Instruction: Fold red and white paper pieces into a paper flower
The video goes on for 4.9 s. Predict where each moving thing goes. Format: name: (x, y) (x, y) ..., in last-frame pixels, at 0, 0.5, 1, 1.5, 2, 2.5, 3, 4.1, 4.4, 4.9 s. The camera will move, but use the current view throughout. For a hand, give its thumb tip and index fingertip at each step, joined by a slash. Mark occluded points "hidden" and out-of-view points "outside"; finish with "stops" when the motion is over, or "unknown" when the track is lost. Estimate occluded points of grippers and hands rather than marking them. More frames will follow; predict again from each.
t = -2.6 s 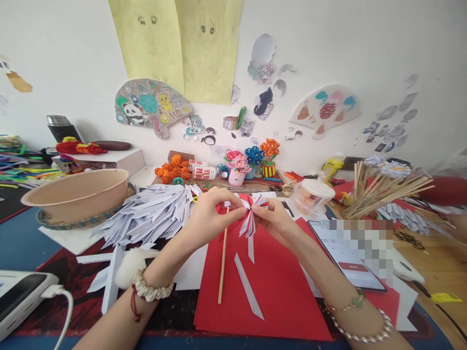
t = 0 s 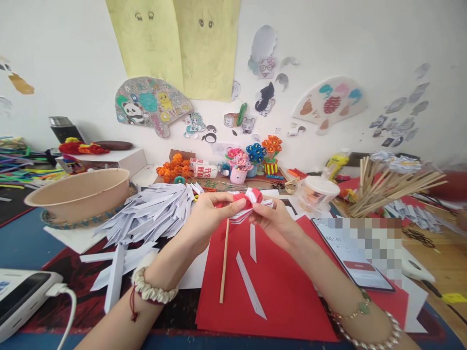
left hand: (252, 202)/(246, 214) (257, 207)/(251, 213) (251, 206)/(248, 210) (255, 209)/(251, 210) (256, 210)/(251, 206) (254, 204)/(249, 205) (248, 203)/(244, 203) (253, 206)/(248, 212) (252, 207)/(247, 210) (252, 204)/(245, 208)
right hand: (251, 206)/(250, 207) (255, 206)/(254, 210) (252, 205)/(253, 209) (254, 202)/(252, 211) (253, 202)/(252, 211) (253, 200)/(252, 211) (251, 203)/(249, 210) (260, 209)/(257, 216) stops

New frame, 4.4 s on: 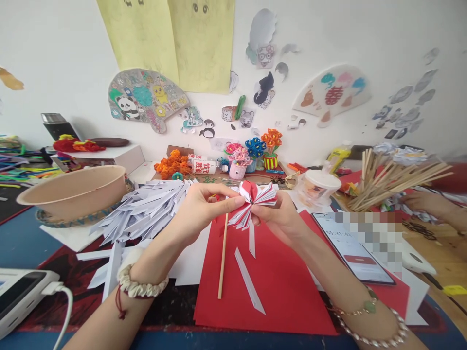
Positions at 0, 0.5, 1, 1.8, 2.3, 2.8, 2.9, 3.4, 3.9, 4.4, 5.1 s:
left hand: (249, 203)/(244, 205) (249, 200)/(242, 203) (248, 199)/(240, 204) (247, 199)/(240, 209) (246, 200)/(238, 210) (249, 201)/(244, 209) (249, 200)/(244, 211) (250, 200)/(247, 212) (253, 207)/(241, 223) (241, 189)/(240, 199) (241, 194)/(234, 208)
right hand: (249, 209)/(252, 209) (250, 204)/(255, 210) (253, 201)/(255, 210) (252, 203)/(258, 209) (253, 202)/(256, 210) (250, 202)/(253, 210) (250, 203)/(252, 210) (252, 203)/(252, 212) (250, 211)/(254, 214) (253, 201)/(255, 201) (249, 204)/(248, 198)

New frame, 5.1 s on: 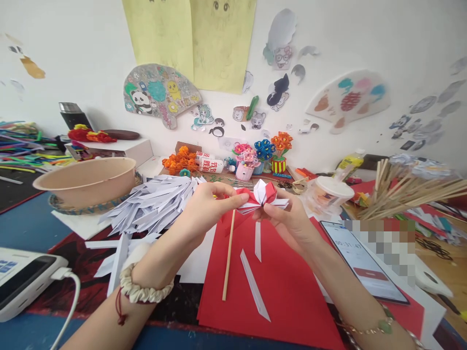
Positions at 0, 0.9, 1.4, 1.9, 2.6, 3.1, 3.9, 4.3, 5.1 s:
red and white folded paper flower: (262, 199) (263, 204) (261, 207) (265, 204) (259, 207) (258, 204) (256, 207) (258, 211) (260, 210)
left hand: (253, 194)/(244, 208) (260, 205)/(249, 217) (268, 214)/(260, 211) (264, 206)/(255, 216) (250, 210)/(244, 216) (253, 215)/(251, 221) (255, 205)/(247, 210) (265, 214)/(249, 223) (268, 213)/(259, 219)
right hand: (261, 206)/(259, 199) (262, 207)/(258, 207) (261, 203)/(261, 214) (264, 205)/(263, 209) (252, 221)/(259, 217) (250, 219)/(257, 213) (255, 210)/(258, 216) (265, 218)/(260, 222) (266, 221)/(261, 220)

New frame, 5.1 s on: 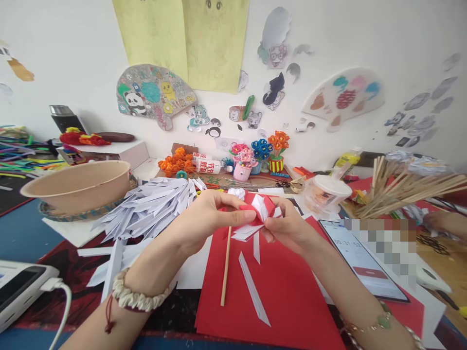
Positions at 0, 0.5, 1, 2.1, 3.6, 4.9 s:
red and white folded paper flower: (258, 213) (263, 218) (261, 213) (260, 215) (262, 206) (265, 201)
left hand: (265, 216)/(256, 222) (274, 220)/(262, 225) (270, 214)/(261, 223) (266, 213)/(257, 227) (260, 203)/(252, 215) unknown
right hand: (263, 224)/(259, 223) (276, 231)/(262, 227) (268, 223)/(264, 223) (264, 220)/(262, 223) (270, 219)/(265, 219) (281, 201)/(277, 212)

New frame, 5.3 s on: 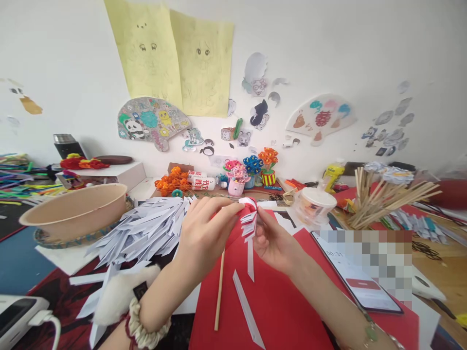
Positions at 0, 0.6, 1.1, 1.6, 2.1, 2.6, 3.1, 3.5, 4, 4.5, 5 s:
red and white folded paper flower: (248, 218) (239, 218) (235, 221) (233, 221) (235, 220) (235, 220) (237, 220) (239, 222) (238, 222) (235, 224) (235, 225)
left hand: (232, 214)/(242, 208) (227, 218)/(228, 221) (225, 223)/(228, 227) (224, 222)/(225, 226) (225, 220)/(228, 224) (226, 222)/(229, 225) (227, 220)/(230, 223) (228, 223)/(232, 215) (225, 226)/(234, 221) (226, 225)/(229, 231) (233, 227)/(237, 229)
right hand: (258, 209)/(250, 222) (234, 227)/(236, 226) (235, 228)/(232, 225) (235, 231)/(231, 229) (236, 231)/(233, 230) (236, 231)/(234, 230) (237, 229)/(231, 227) (237, 229)/(233, 236) (239, 228)/(231, 233) (237, 229)/(230, 226) (238, 230)/(230, 229)

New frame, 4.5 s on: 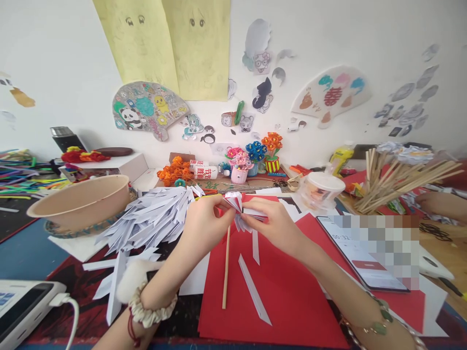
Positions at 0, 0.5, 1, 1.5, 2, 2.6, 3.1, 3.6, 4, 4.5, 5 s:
red and white folded paper flower: (239, 210) (239, 211) (240, 211) (241, 210) (243, 208) (244, 205) (247, 206) (251, 201) stops
left hand: (229, 211)/(233, 217) (237, 214)/(240, 215) (235, 212)/(238, 216) (237, 211)/(238, 218) (233, 208)/(239, 212) (236, 210)/(240, 208) (239, 211)/(243, 203) (242, 201)/(242, 200) (247, 205)/(244, 196) (241, 198)/(243, 191) (240, 197)/(240, 192)
right hand: (241, 215)/(234, 212) (242, 216)/(233, 215) (243, 214)/(236, 214) (244, 214)/(240, 215) (245, 211)/(242, 210) (245, 209)/(243, 215) (248, 206)/(251, 223) (249, 205)/(249, 213) (255, 199)/(251, 201) (250, 204)/(250, 189) (251, 205)/(246, 194)

